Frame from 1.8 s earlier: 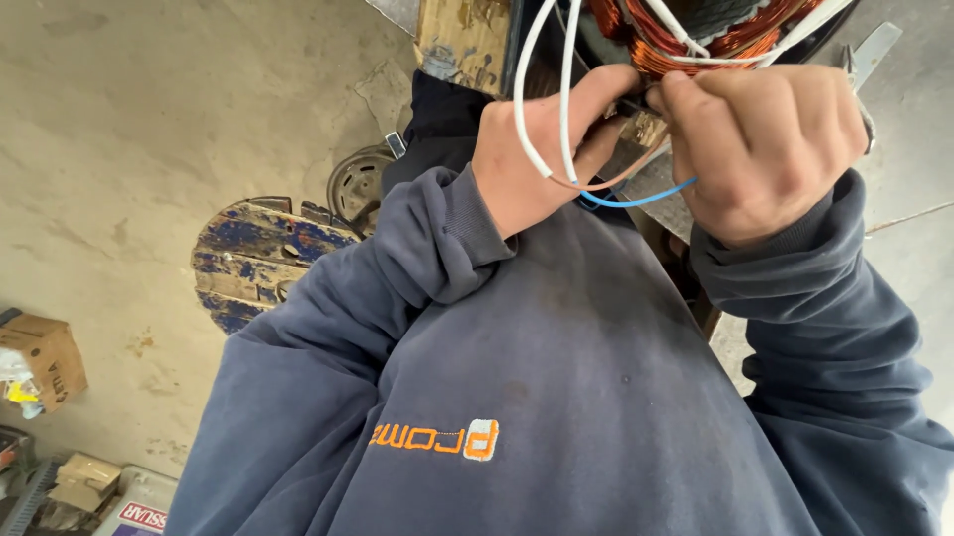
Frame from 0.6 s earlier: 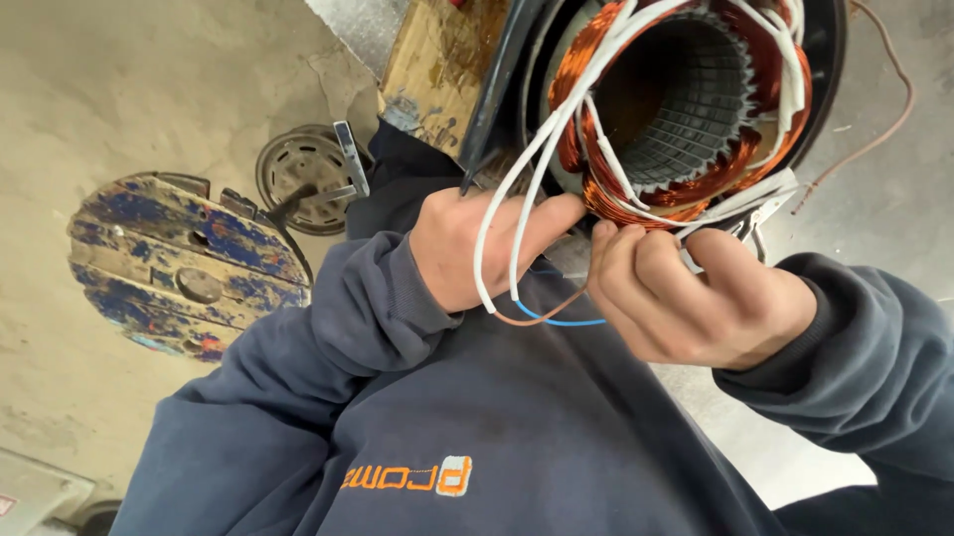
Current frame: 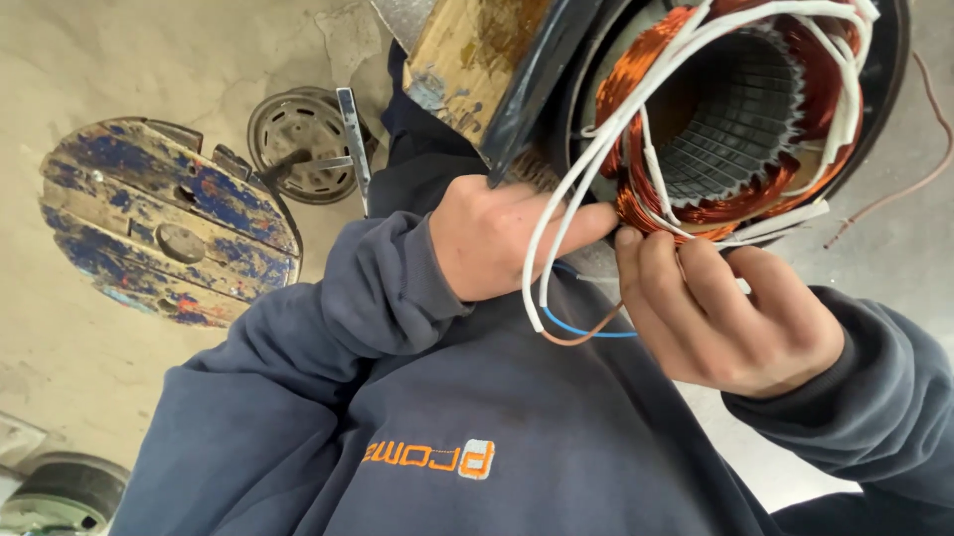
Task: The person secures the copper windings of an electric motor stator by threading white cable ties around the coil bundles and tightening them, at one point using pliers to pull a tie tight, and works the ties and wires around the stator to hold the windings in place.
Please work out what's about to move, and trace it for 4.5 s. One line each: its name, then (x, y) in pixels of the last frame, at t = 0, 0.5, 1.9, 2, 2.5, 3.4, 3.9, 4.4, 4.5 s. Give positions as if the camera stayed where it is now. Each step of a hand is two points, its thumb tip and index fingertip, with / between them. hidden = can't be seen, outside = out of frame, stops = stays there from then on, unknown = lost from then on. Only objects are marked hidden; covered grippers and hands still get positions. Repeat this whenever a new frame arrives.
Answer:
motor stator with copper windings: (730, 112) (750, 128) (744, 106) (739, 109) (718, 138) (799, 189) (799, 189) (817, 212) (833, 201)
blue lead wire with white sleeve: (544, 310) (547, 332) (559, 292) (561, 295) (591, 286) (631, 370) (679, 445) (666, 420) (652, 413)
brown lead wire with white sleeve: (540, 331) (544, 349) (625, 276) (654, 278) (728, 203) (707, 296) (713, 367) (641, 330) (647, 339)
left hand: (577, 226)/(601, 211) (573, 229)/(614, 220) (588, 235)/(592, 238) (590, 231)/(582, 245) (580, 234)/(555, 247) (648, 298)/(670, 285) (707, 322)/(795, 335) (715, 301)/(750, 301) (723, 300)/(752, 304)
right hand: (665, 240)/(645, 211) (662, 258)/(645, 235) (648, 232)/(671, 219) (643, 237)/(678, 223) (723, 226)/(727, 206) (712, 337)/(742, 331) (711, 327)/(730, 348) (689, 322)/(711, 329) (682, 327)/(703, 324)

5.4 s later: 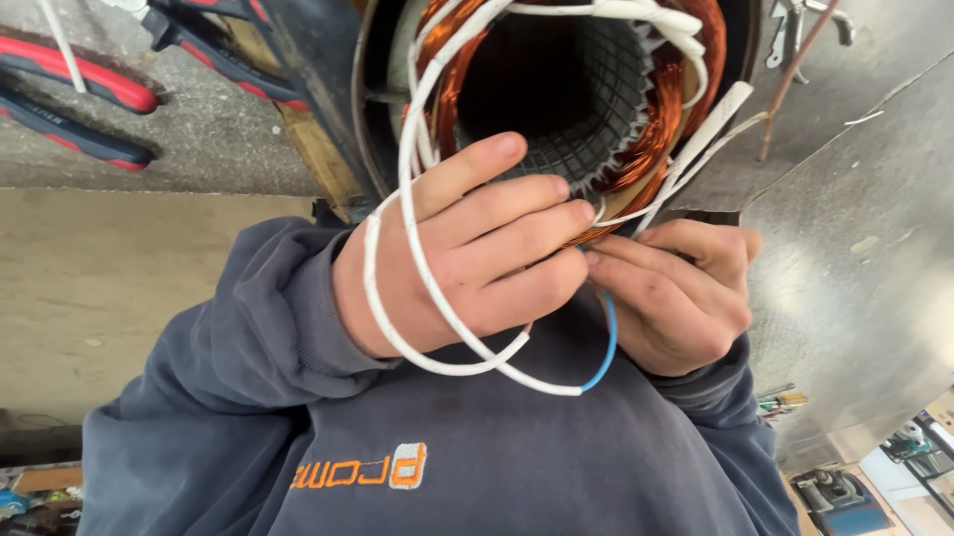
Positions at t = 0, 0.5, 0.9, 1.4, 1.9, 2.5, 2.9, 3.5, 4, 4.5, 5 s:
motor stator with copper windings: (552, 89) (530, 101) (463, 118) (474, 135) (514, 142) (553, 127) (559, 130) (568, 106) (571, 91) (723, 105) (691, 102)
blue lead wire with white sleeve: (581, 390) (601, 374) (587, 344) (559, 322) (533, 327) (493, 333) (508, 338) (519, 335) (516, 333) (578, 332) (558, 325)
brown lead wire with white sleeve: (525, 337) (569, 318) (553, 314) (501, 275) (484, 282) (452, 304) (467, 303) (454, 293) (454, 293) (532, 259) (523, 254)
left hand: (535, 260)/(555, 251) (540, 254)/(573, 225) (549, 281)/(582, 293) (559, 309)/(569, 291) (534, 260)/(569, 257) (542, 257)/(555, 260) (537, 257)/(571, 266) (547, 254)/(590, 261) (542, 250)/(584, 262) (631, 263)/(644, 272) (608, 263)/(628, 271)
right hand: (575, 265)/(590, 258) (596, 249)/(599, 244) (534, 238)/(566, 209) (515, 227)/(535, 216) (554, 242)/(565, 223) (562, 234)/(577, 234) (562, 243)/(580, 230) (568, 235)/(588, 240) (576, 231)/(604, 222) (602, 227)/(639, 164) (616, 230)/(658, 200)

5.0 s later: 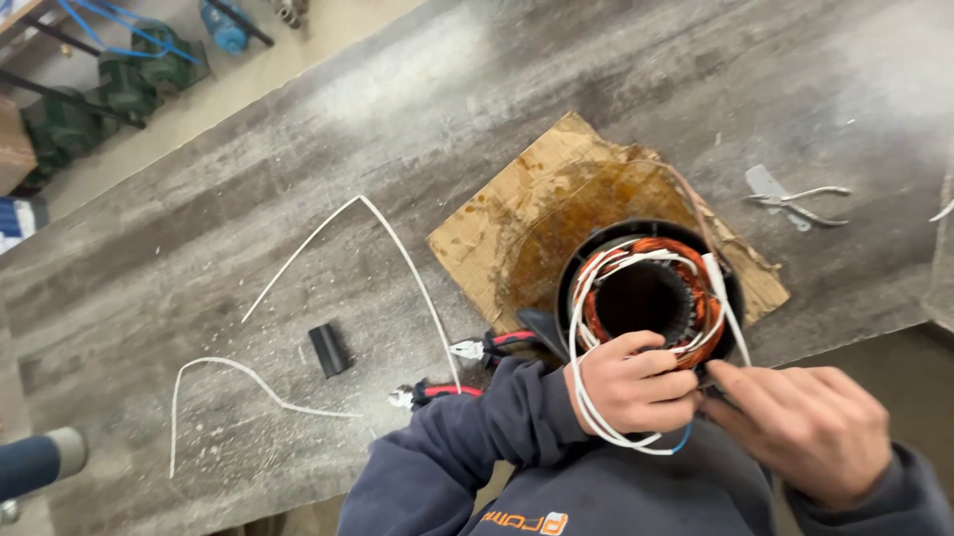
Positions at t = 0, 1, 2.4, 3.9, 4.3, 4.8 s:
motor stator with copper windings: (644, 301) (634, 344) (589, 331) (599, 327) stops
small silver pliers: (801, 204) (801, 204) (725, 439) hidden hidden hidden
blue lead wire with white sleeve: (672, 451) (641, 515) (608, 490) (637, 485) (626, 501) (623, 489)
brown lead wire with white sleeve: (659, 436) (621, 500) (590, 479) (608, 467) (599, 480) (599, 473)
left hand: (684, 399)/(692, 396) (647, 447)/(668, 439) (617, 428)/(632, 422) (634, 420)/(647, 396) (623, 426)/(639, 405) (624, 425)/(642, 403)
right hand: (711, 398)/(720, 366) (843, 316)/(855, 273) (768, 466)/(750, 435) (692, 421)/(724, 418) (679, 440)/(697, 443) (695, 444)/(707, 439)

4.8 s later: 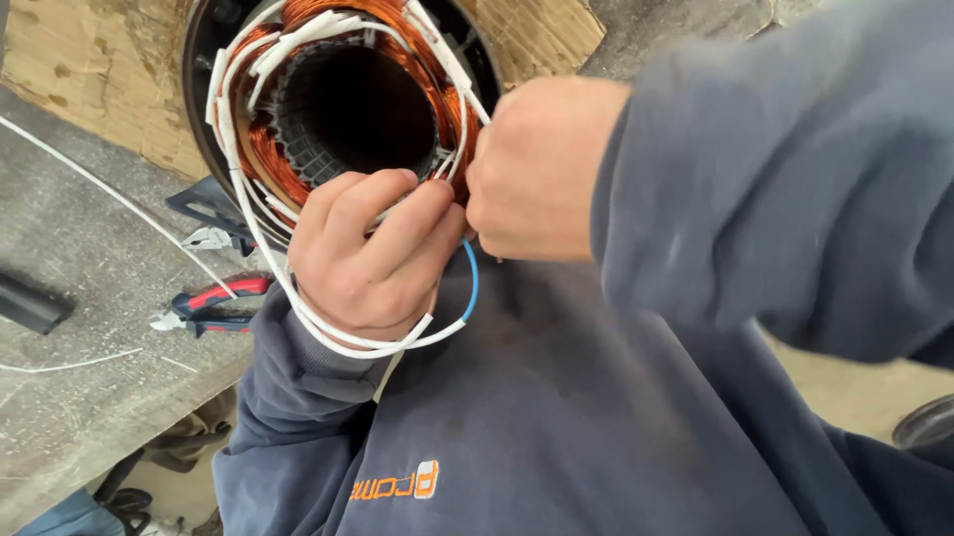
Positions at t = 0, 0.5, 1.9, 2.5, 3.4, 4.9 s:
motor stator with copper windings: (350, 112) (353, 119) (359, 109) (331, 106) (359, 83) (360, 76)
blue lead wire with white sleeve: (464, 322) (468, 329) (446, 330) (429, 320) (505, 298) (503, 271)
brown lead wire with white sleeve: (429, 317) (431, 325) (408, 326) (391, 318) (502, 261) (494, 256)
left hand: (445, 233)/(455, 198) (438, 240)/(460, 215) (426, 233)/(447, 217) (420, 219)/(428, 203) (410, 290)/(386, 297) (486, 226)/(509, 201)
right hand: (540, 205)/(551, 190) (587, 160)/(605, 141) (506, 254)/(479, 198) (453, 235)/(426, 240) (484, 231)/(476, 213) (439, 194)/(445, 185)

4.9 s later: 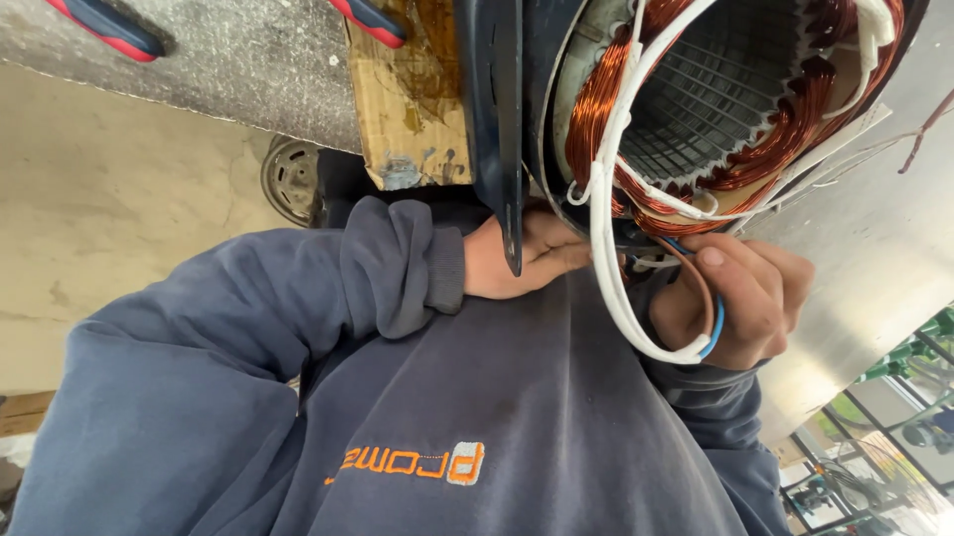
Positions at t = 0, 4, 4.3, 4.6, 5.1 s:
motor stator with copper windings: (715, 89) hidden hidden hidden (501, 7)
blue lead wire with white sleeve: (701, 356) hidden hidden hidden (645, 74)

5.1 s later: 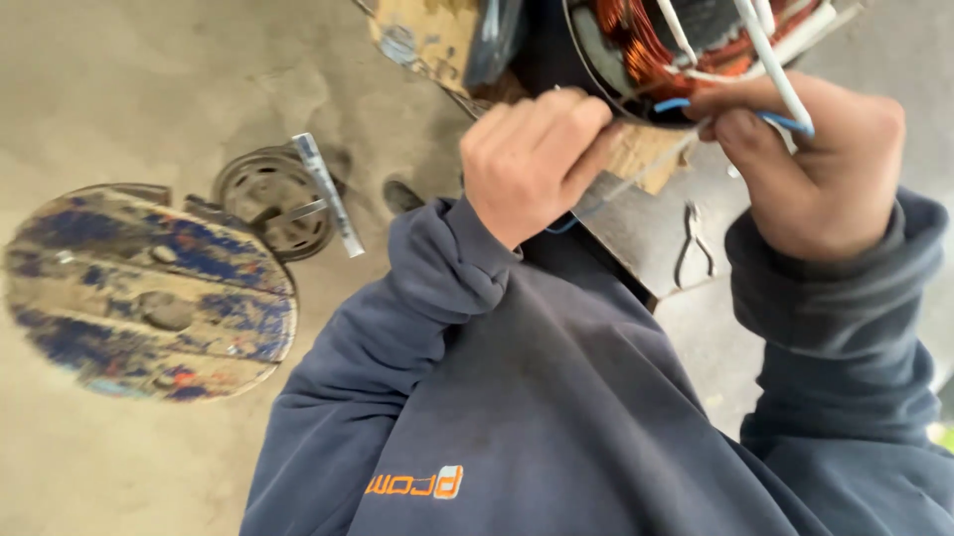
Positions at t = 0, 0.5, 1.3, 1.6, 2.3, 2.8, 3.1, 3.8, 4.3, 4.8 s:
motor stator with copper windings: (701, 37) (726, 12) (688, 89) (696, 85) (696, 58) (702, 53) (720, 38) (732, 12) (737, 4) outside
blue lead wire with white sleeve: (808, 130) (711, 237) (727, 267) (727, 272) (714, 248) (716, 251) (720, 254) (708, 261) (699, 248) (680, 220)
brown lead wire with white sleeve: hidden (715, 226) (715, 226) (715, 226) (715, 226) (715, 226) (715, 226) (715, 226) (715, 226) (712, 171)
left hand: (608, 125)/(596, 106) (616, 171)/(600, 154) (623, 208)/(639, 167) (643, 198)/(655, 147) (611, 203)/(610, 194) (605, 200)/(605, 191) (600, 200)/(601, 186) (609, 187)/(597, 171) (607, 184)/(592, 167) (605, 161)/(600, 151)
right hand: (735, 119)/(709, 106) (707, 159)/(734, 136) (735, 210)/(732, 172) (725, 216)/(717, 176) (708, 186)/(712, 144) (697, 180)/(710, 142) (717, 179)/(714, 142) (701, 175)/(727, 155) (688, 172)/(715, 141) (684, 143)/(714, 126)

